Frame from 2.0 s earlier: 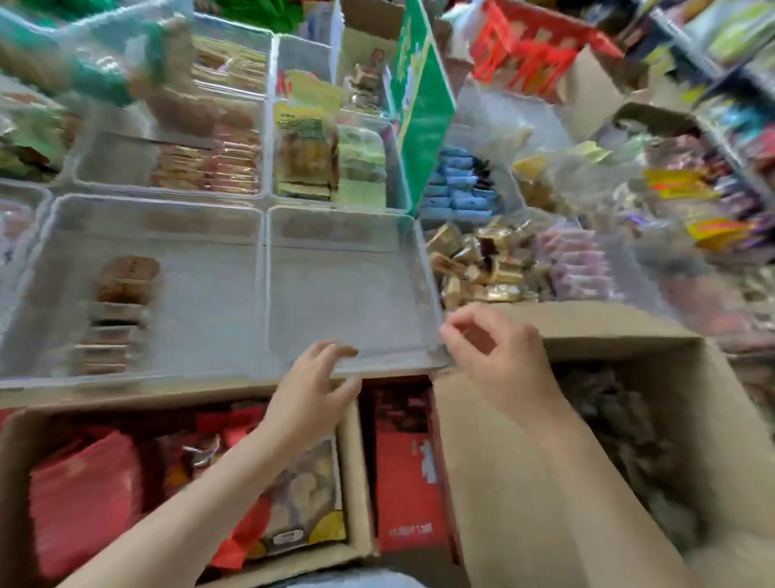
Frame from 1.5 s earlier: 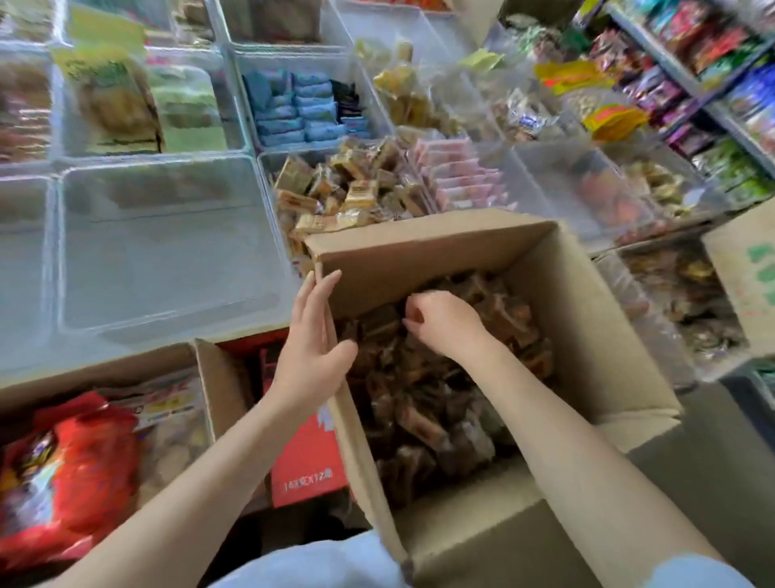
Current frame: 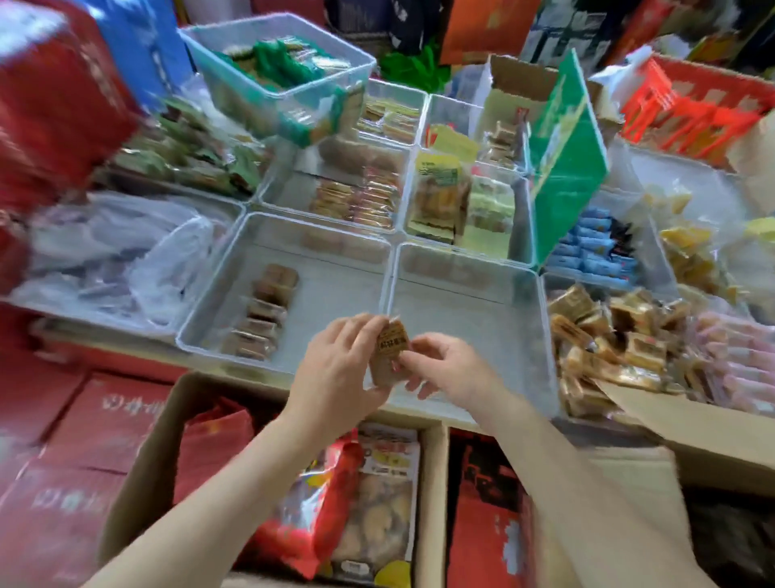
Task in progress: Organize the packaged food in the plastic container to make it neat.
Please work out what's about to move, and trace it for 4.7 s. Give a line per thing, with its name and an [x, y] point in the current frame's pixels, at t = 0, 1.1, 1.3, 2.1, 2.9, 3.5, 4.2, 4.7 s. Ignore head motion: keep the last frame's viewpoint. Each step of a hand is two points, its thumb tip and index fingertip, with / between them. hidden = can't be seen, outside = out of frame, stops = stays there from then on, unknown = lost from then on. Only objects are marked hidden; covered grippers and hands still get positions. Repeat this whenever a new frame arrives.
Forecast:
brown wrapped biscuit packet: [389, 352] [159, 207] [195, 216] [187, 240] [187, 240] [254, 267] [303, 286] [285, 261]
left hand: [391, 381]/[383, 321] [232, 320]/[215, 281] [232, 321]/[216, 281] [230, 319]/[214, 280] [229, 320]/[216, 281] [230, 322]/[218, 282] [289, 321]/[282, 284] [292, 322]/[280, 284]
right hand: [401, 354]/[400, 354] [307, 286]/[303, 266] [318, 277]/[330, 266] [269, 275]/[295, 276] [290, 271]/[282, 275] [272, 288]/[268, 282] [327, 324]/[332, 297] [309, 280]/[314, 263]

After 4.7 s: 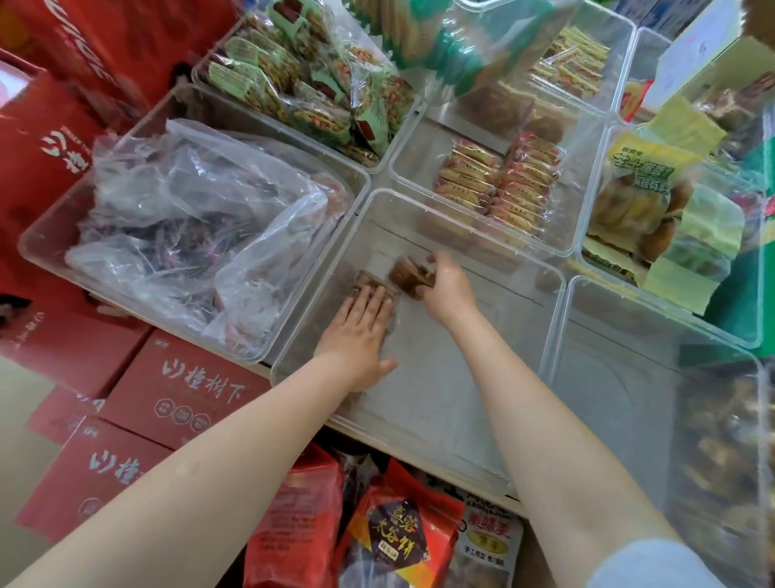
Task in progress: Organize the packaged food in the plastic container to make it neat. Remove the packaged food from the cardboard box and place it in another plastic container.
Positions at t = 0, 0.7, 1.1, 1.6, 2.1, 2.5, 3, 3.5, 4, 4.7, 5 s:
brown wrapped biscuit packet: [411, 275] [375, 278] [387, 275] [387, 275] [387, 275] [387, 275] [387, 275] [387, 275] hidden hidden hidden
brown wrapped biscuit packet: hidden hidden hidden hidden hidden outside outside [451, 357] [407, 258] [395, 254] [395, 254]
left hand: [397, 349]/[386, 291] [383, 357]/[372, 318] [575, 579]/[590, 571] outside outside outside outside [434, 384]/[413, 355] [343, 357]/[338, 316] [346, 357]/[340, 306] outside/[549, 510]
right hand: [421, 290]/[429, 265] [402, 308]/[401, 279] outside/[707, 585] outside outside outside outside [482, 393]/[487, 365] [423, 278]/[423, 255] [440, 400]/[431, 387] outside

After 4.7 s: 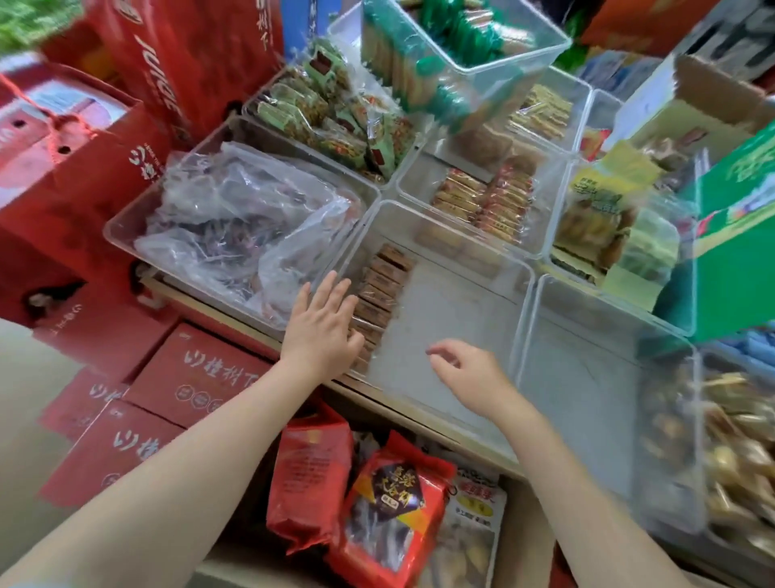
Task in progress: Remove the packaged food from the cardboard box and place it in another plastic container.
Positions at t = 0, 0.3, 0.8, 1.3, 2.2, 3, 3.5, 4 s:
brown wrapped biscuit packet: hidden hidden outside outside outside [398, 371] [423, 340] [427, 343]
left hand: [358, 326]/[352, 288] [543, 486]/[518, 433] outside outside [645, 583]/[638, 583] [340, 425]/[350, 359] [341, 423]/[353, 359] [348, 422]/[355, 357]
right hand: [433, 358]/[426, 352] [732, 556]/[714, 554] outside outside [705, 587]/[658, 574] [408, 379]/[398, 380] [414, 357]/[442, 335] [425, 336]/[416, 351]

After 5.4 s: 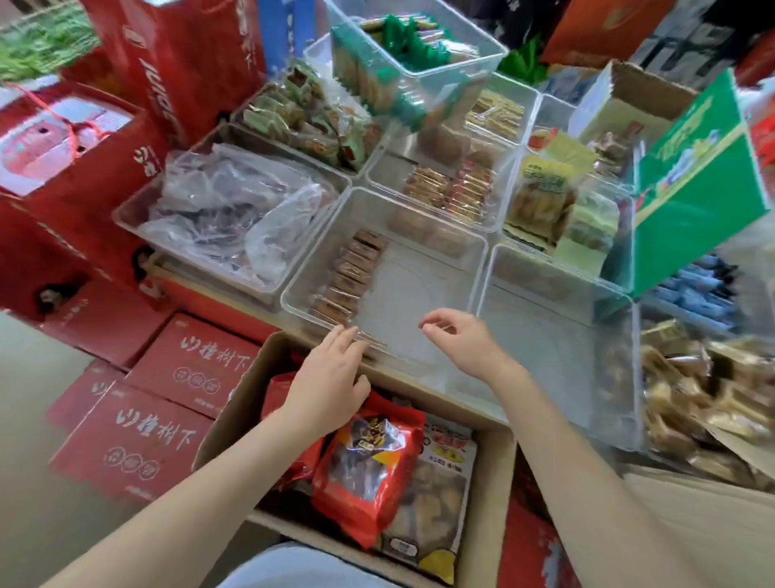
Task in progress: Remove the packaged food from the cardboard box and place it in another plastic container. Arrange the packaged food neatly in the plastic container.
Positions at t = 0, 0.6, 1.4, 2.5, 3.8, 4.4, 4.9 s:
brown wrapped biscuit packet: hidden hidden outside [388, 313] [372, 329] stops
left hand: [363, 373]/[366, 338] outside outside [310, 388]/[312, 355] outside/[719, 540] outside outside
right hand: [425, 326]/[418, 329] outside outside [404, 312]/[398, 313] outside [688, 583]/[673, 555] [674, 584]/[671, 544]

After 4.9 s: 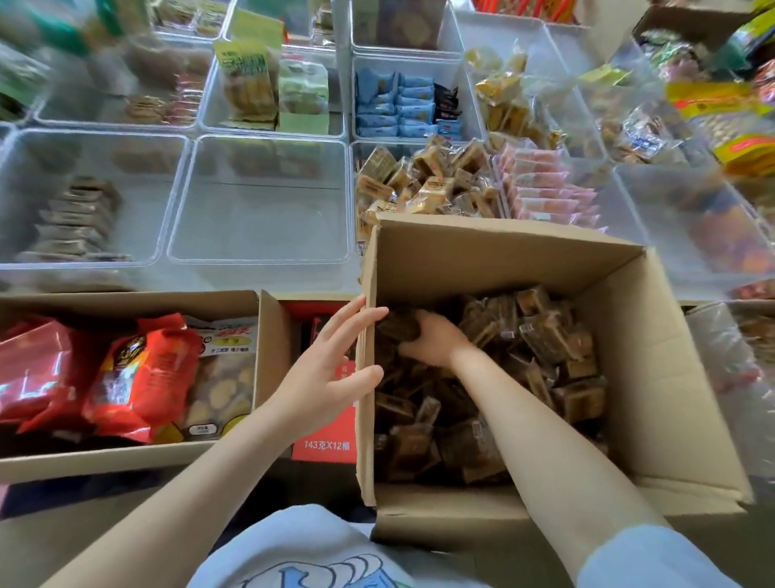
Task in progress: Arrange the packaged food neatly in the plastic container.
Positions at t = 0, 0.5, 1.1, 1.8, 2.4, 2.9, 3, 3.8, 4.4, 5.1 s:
brown wrapped biscuit packet: [398, 327] [322, 252] [99, 218] [107, 255] [113, 249] stops
brown wrapped biscuit packet: hidden hidden hidden hidden hidden hidden hidden [464, 310] [268, 218] [93, 210]
large open cardboard box: [515, 376] [509, 341] [509, 341] [509, 341] [509, 341] [501, 384] [506, 379] [503, 376] [502, 347] [502, 347]
left hand: [381, 365]/[392, 306] [300, 251]/[292, 219] [47, 285]/[25, 248] [42, 327]/[28, 263] [147, 265]/[161, 252] [395, 334]/[395, 269] [386, 334]/[391, 271] [389, 332]/[394, 266] [245, 223]/[257, 220] [29, 267]/[39, 264]
right hand: [397, 347]/[408, 323] [356, 239]/[312, 267] [107, 229]/[107, 211] [102, 252]/[118, 243] [197, 213]/[182, 217] [456, 311]/[448, 314] [455, 322]/[450, 318] [446, 299]/[450, 289] [279, 157]/[271, 195] [101, 213]/[102, 201]

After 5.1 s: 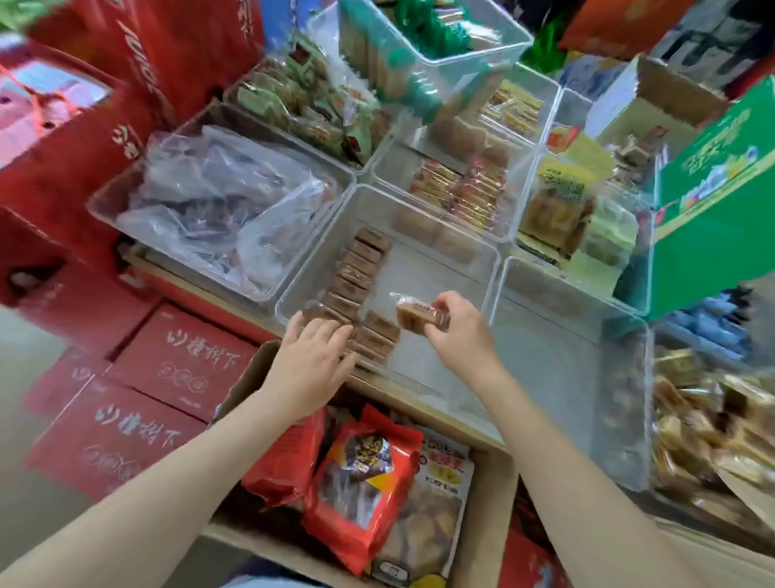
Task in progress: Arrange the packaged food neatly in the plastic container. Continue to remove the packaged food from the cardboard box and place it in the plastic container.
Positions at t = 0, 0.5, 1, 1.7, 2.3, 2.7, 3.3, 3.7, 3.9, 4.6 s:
brown wrapped biscuit packet: [420, 315] [387, 313] stops
brown wrapped biscuit packet: hidden hidden hidden hidden outside outside [473, 413] [429, 280] [408, 289] [395, 296]
left hand: [351, 356]/[342, 338] [352, 352]/[340, 331] [455, 421]/[448, 399] outside outside outside [457, 409]/[468, 358] [349, 367]/[344, 339] [351, 370]/[347, 336] [358, 374]/[350, 327]
right hand: [430, 325]/[432, 310] [401, 324]/[399, 312] [591, 435]/[585, 450] outside outside outside [494, 435]/[491, 413] [442, 293]/[443, 282] [419, 296]/[423, 287] [408, 323]/[404, 303]

